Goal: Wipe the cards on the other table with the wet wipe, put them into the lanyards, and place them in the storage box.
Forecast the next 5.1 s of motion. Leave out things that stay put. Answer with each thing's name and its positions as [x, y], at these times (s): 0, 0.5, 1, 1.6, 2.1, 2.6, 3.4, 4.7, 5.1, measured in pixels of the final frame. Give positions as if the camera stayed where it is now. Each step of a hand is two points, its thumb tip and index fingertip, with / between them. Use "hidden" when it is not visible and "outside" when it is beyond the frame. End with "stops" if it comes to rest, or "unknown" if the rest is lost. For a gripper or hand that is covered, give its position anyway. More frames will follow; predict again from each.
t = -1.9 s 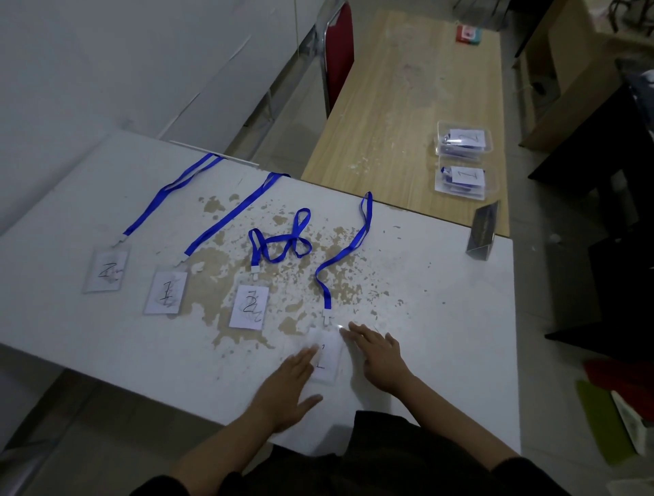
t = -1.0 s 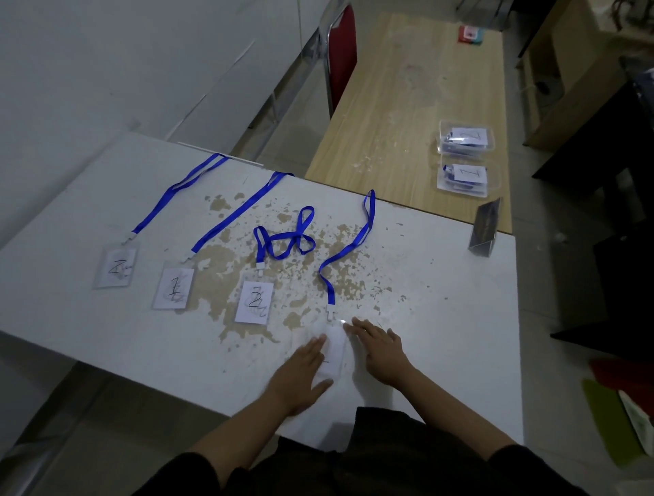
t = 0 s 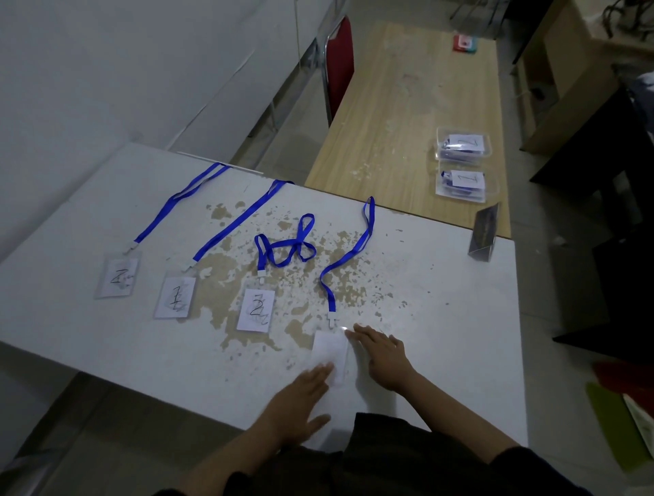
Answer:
card holder marked 1 with blue lanyard: [330, 355] [328, 357] [334, 363] [341, 323] [347, 254] [349, 209] [360, 274] [345, 265] [359, 296]
white wet wipe: [316, 363] [295, 359] [285, 354] [258, 401] stops
left hand: [334, 413]/[332, 371] [300, 358]/[299, 353] [308, 356]/[296, 348] [342, 294]/[342, 299] [331, 218]/[334, 228] [338, 160]/[343, 169] [375, 230]/[379, 236] [357, 229]/[364, 236] [382, 259]/[390, 267]
right hand: [375, 360]/[350, 329] [333, 364]/[353, 319] [338, 376]/[358, 336] [390, 272]/[365, 276] [366, 274]/[349, 292] [362, 293]/[342, 284] [402, 227]/[379, 216] [396, 272]/[380, 267] [402, 253]/[398, 250]

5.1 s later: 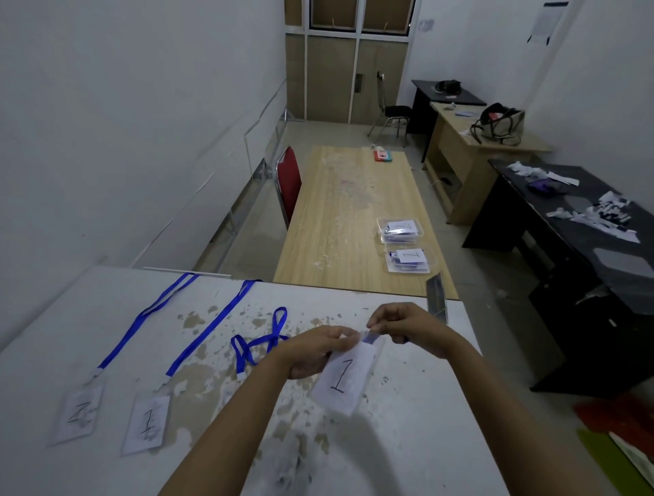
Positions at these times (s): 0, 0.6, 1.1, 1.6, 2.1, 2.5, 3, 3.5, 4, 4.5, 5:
card holder marked 1 with blue lanyard: [344, 375] [373, 345] [458, 404] outside outside outside [589, 289] [528, 240] [452, 234] [421, 241] [419, 244]
left hand: [357, 338]/[365, 344] [354, 313]/[363, 316] [444, 366]/[445, 373] [616, 456]/[627, 475] outside [638, 359]/[635, 359] [571, 274]/[567, 278] [508, 236]/[505, 240] [431, 239]/[428, 246] [408, 254]/[408, 262] [407, 260]/[401, 264]
right hand: [372, 329]/[368, 327] [377, 365]/[370, 349] [466, 425]/[460, 408] outside outside [650, 381]/[640, 378] [579, 291]/[572, 291] [515, 247]/[508, 251] [439, 242]/[432, 246] [410, 253]/[411, 251] [415, 252]/[411, 255]

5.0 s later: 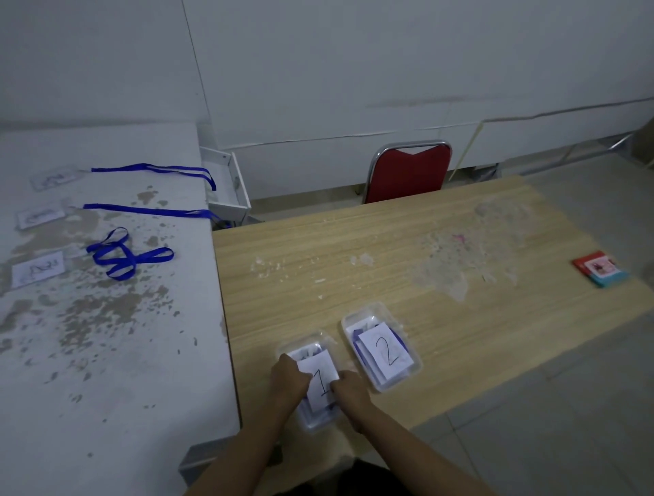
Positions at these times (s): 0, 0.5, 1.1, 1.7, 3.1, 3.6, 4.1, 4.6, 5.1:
left hand: [309, 376]/[303, 371] [309, 371]/[297, 358] [314, 370]/[298, 358] [302, 362]/[290, 359] outside outside outside outside outside
right hand: [332, 386]/[328, 382] [341, 367]/[335, 388] [348, 377]/[338, 366] [335, 376]/[336, 369] outside outside outside outside outside

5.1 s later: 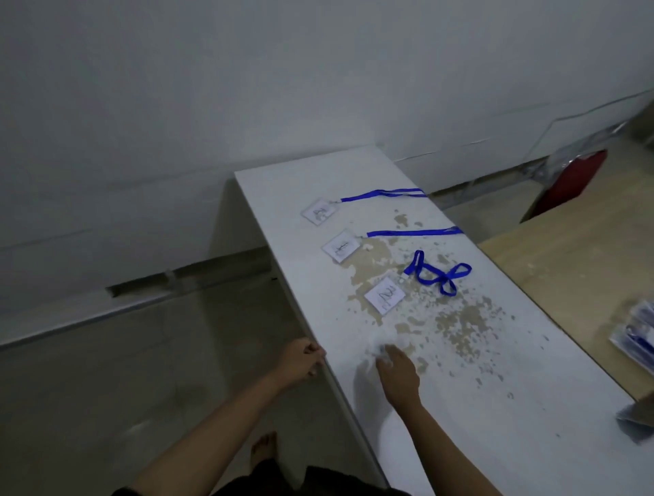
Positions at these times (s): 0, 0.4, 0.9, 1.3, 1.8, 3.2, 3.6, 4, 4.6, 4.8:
white wet wipe: [381, 355] [383, 339] [380, 336] [376, 332] [394, 299] [379, 306] [383, 300] [383, 295] [383, 302] [374, 306]
left hand: [318, 352]/[321, 354] [357, 309]/[361, 314] [368, 294]/[369, 300] [373, 291]/[374, 297] [365, 285]/[375, 285] [364, 291]/[389, 274] [362, 294]/[389, 275] stops
right hand: [379, 358]/[386, 347] [388, 332]/[388, 330] [386, 324]/[392, 324] [385, 317]/[387, 323] [399, 288]/[401, 287] [374, 299]/[382, 297] [382, 295]/[384, 297] [389, 287]/[387, 290] [387, 294]/[384, 298] [376, 296]/[377, 301]

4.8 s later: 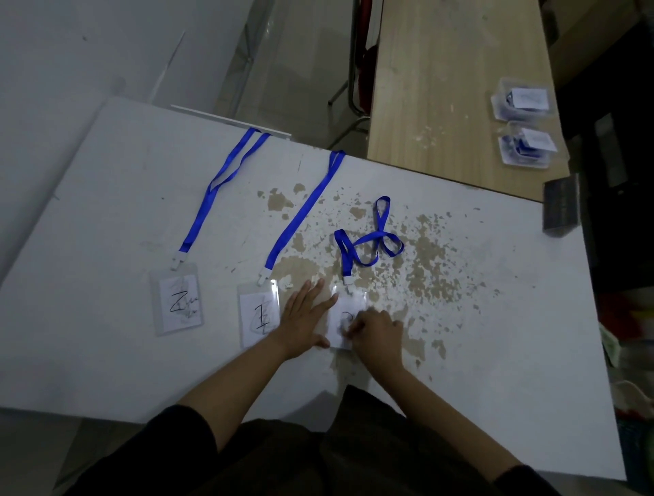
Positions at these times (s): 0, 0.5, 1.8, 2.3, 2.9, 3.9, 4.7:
white wet wipe: [349, 331] [354, 309] [357, 329] [356, 324] [347, 312] [337, 335] [355, 321]
right hand: [348, 328]/[356, 335] [362, 310]/[363, 315] [357, 330]/[363, 336] [356, 323]/[362, 331] [353, 311]/[358, 317] [332, 335]/[344, 338] [354, 320]/[360, 327]

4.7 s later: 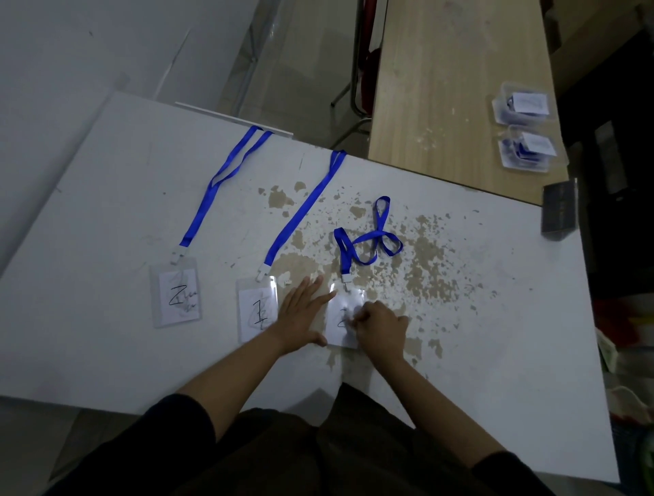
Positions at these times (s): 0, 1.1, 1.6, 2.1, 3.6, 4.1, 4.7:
white wet wipe: [353, 318] [357, 308] [344, 309] [340, 337] [368, 329] hidden hidden
left hand: [328, 341]/[332, 287] [329, 341]/[329, 285] [329, 340]/[329, 285] [328, 341]/[328, 285] [329, 339]/[329, 284] [322, 296]/[321, 284] [331, 297]/[326, 291]
right hand: [351, 317]/[358, 324] [361, 308]/[363, 313] [346, 309]/[348, 314] [337, 337]/[348, 340] [371, 324]/[375, 330] [381, 322]/[382, 322] [361, 346]/[368, 337]

